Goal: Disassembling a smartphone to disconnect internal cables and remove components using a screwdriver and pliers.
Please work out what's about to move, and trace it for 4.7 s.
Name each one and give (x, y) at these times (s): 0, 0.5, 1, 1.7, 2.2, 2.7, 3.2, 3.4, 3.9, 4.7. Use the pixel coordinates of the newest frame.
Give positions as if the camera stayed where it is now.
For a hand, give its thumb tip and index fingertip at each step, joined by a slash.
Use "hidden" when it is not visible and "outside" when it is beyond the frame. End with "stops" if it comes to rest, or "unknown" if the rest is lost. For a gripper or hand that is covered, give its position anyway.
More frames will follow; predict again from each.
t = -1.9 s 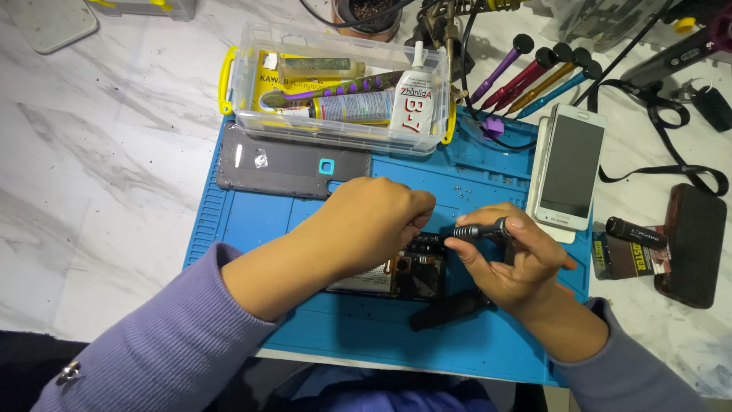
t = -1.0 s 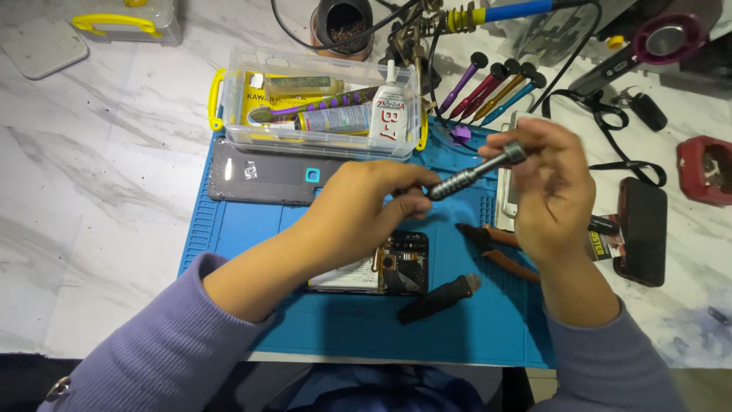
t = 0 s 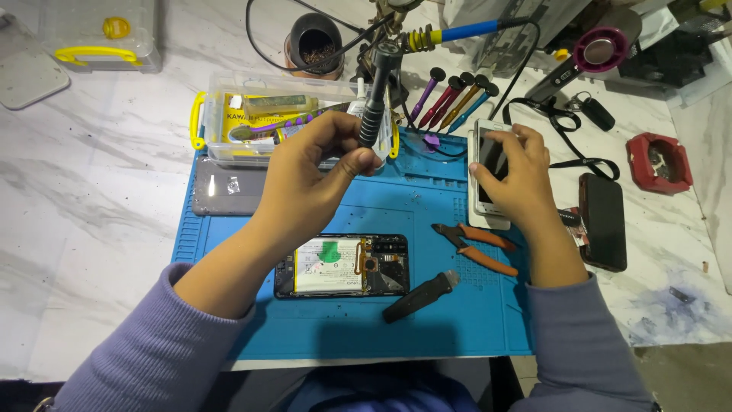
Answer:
dark grey precision screwdriver: (375, 105) (353, 116) (358, 119) (360, 121) (362, 124) (360, 123) (361, 126) stops
white smartphone: (493, 166) (529, 164) (525, 165) (538, 180) stops
left hand: (368, 151)/(360, 144) (377, 159)/(368, 138) (377, 164)/(373, 135) (378, 166)/(377, 139) (378, 169)/(376, 143) (377, 167)/(377, 137) (377, 171)/(377, 142) stops
right hand: (474, 167)/(487, 138) (517, 167)/(536, 140) (511, 160)/(512, 141) (437, 218)/(412, 201) (426, 204)/(423, 202) (499, 168)/(503, 162) (493, 171)/(496, 170) (493, 168)/(493, 170) (495, 167)/(497, 163) (433, 205)/(416, 203)

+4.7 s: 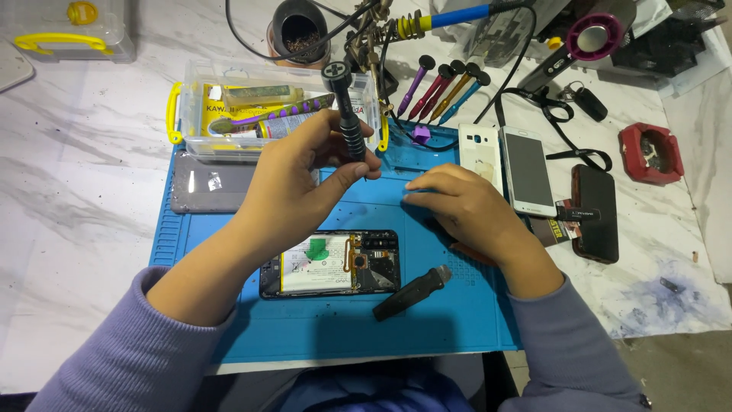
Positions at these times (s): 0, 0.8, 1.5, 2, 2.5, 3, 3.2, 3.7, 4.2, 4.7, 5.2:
dark grey precision screwdriver: (349, 120) (351, 121) (344, 115) (346, 117) (347, 118) (348, 120) (347, 120) (348, 120) (347, 120) (348, 123) (360, 133)
left hand: (365, 166)/(363, 138) (366, 167)/(364, 141) (363, 165)/(361, 136) (364, 167)/(362, 138) (364, 166)/(362, 140) (365, 168)/(363, 143) (366, 168)/(364, 143) (365, 169)/(363, 141) (365, 169)/(363, 139) (367, 172)/(363, 145) (368, 179)/(371, 151)
right hand: (424, 200)/(407, 198) (424, 204)/(419, 204) (491, 167)/(481, 164) (426, 200)/(420, 194) (429, 202)/(421, 199) (420, 202)/(416, 202) (433, 199)/(413, 195) (421, 202)/(408, 201) (416, 211)/(409, 213) (413, 201)/(410, 201) (490, 158)/(486, 155)

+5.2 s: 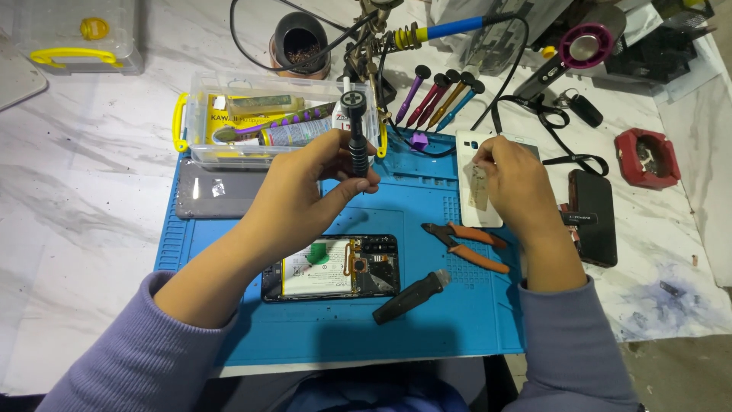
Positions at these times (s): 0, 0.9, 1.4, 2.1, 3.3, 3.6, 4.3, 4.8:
dark grey precision screwdriver: (357, 138) (418, 199) (417, 225) (416, 224) (409, 226) stops
left hand: (366, 182)/(368, 156) (366, 216)/(370, 205) (372, 232)/(383, 217) (375, 231)/(383, 220) (378, 235)/(385, 228) (385, 235)/(396, 226) (401, 241)/(406, 218) (401, 239)/(410, 217)
right hand: (486, 163)/(482, 160) (414, 210)/(451, 177) (407, 234)/(438, 214) (406, 235)/(430, 215) (395, 240)/(415, 219) (398, 240)/(421, 227) stops

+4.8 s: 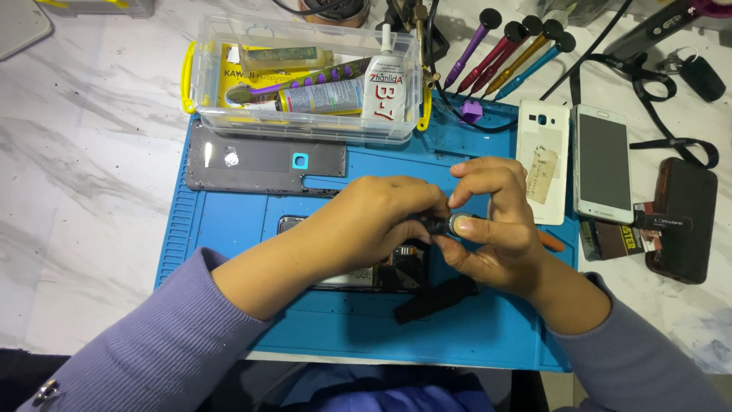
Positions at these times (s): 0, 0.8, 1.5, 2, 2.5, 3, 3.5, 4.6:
left hand: (434, 236)/(448, 211) (436, 249)/(442, 212) (395, 214)/(448, 190) (377, 145)/(387, 149) (349, 122)/(345, 144) (360, 123)/(350, 151) (373, 131)/(363, 152) (395, 225)/(397, 224)
right hand: (431, 236)/(457, 228) (436, 243)/(455, 232) (435, 252)/(452, 239) (433, 242)/(492, 220) (429, 236)/(464, 209) (439, 233)/(465, 204) (428, 245)/(468, 217) (433, 230)/(466, 199)

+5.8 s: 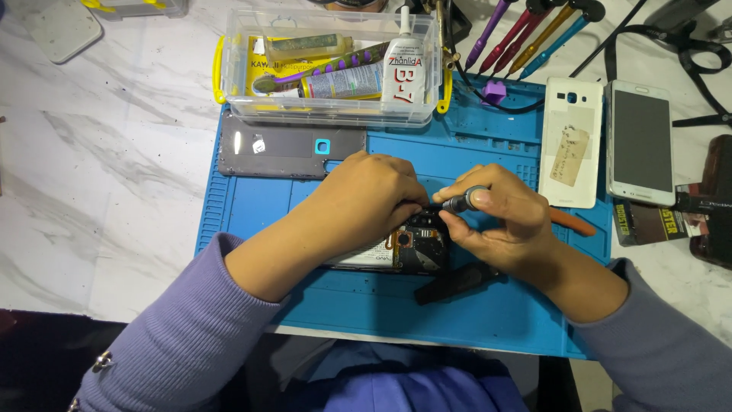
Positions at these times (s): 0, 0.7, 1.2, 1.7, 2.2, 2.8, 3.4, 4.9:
dark grey precision screwdriver: (459, 203) (460, 202) (460, 205) (464, 208) (466, 202) (463, 196) (484, 181) (507, 201)
left hand: (413, 210)/(419, 210) (414, 209)/(419, 209) (414, 209)/(420, 207) (413, 210)/(419, 210) (414, 211)/(420, 209) (413, 211)/(419, 208) (412, 210)/(413, 213) (424, 210)/(433, 213)
right hand: (443, 215)/(467, 191) (446, 216)/(462, 194) (445, 221)/(469, 196) (446, 224)/(465, 202) (449, 214)/(469, 195) (449, 211)/(480, 180) (460, 198)/(517, 165) (477, 217)/(528, 192)

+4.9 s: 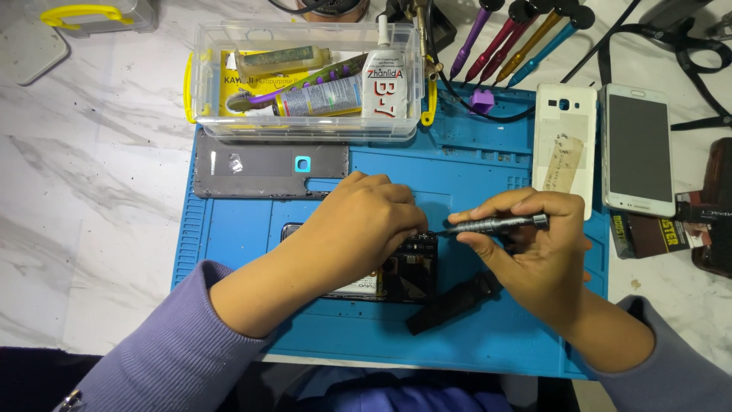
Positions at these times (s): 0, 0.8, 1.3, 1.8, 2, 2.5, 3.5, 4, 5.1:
dark grey precision screwdriver: (494, 224) (489, 233) (472, 235) (484, 242) (501, 238) (494, 231) (471, 213) stops
orange-handled cutting pliers: (586, 245) (586, 245) (586, 245) (586, 245) (586, 245) (586, 245) (586, 245) (586, 245) (492, 287)
left hand: (411, 228)/(421, 230) (408, 227)/(416, 231) (413, 230)/(421, 230) (422, 227)/(411, 235) (413, 224)/(415, 239) (406, 219)/(417, 234) (408, 236)/(421, 233) (406, 231)/(418, 233) (460, 288)/(497, 254)
right hand: (464, 240)/(516, 216) (452, 249)/(527, 221) (439, 252)/(488, 206) (456, 255)/(516, 210) (469, 248)/(530, 193) (471, 240)/(519, 198) (477, 209)/(460, 207) (535, 199)/(542, 199) (494, 311)/(501, 301)

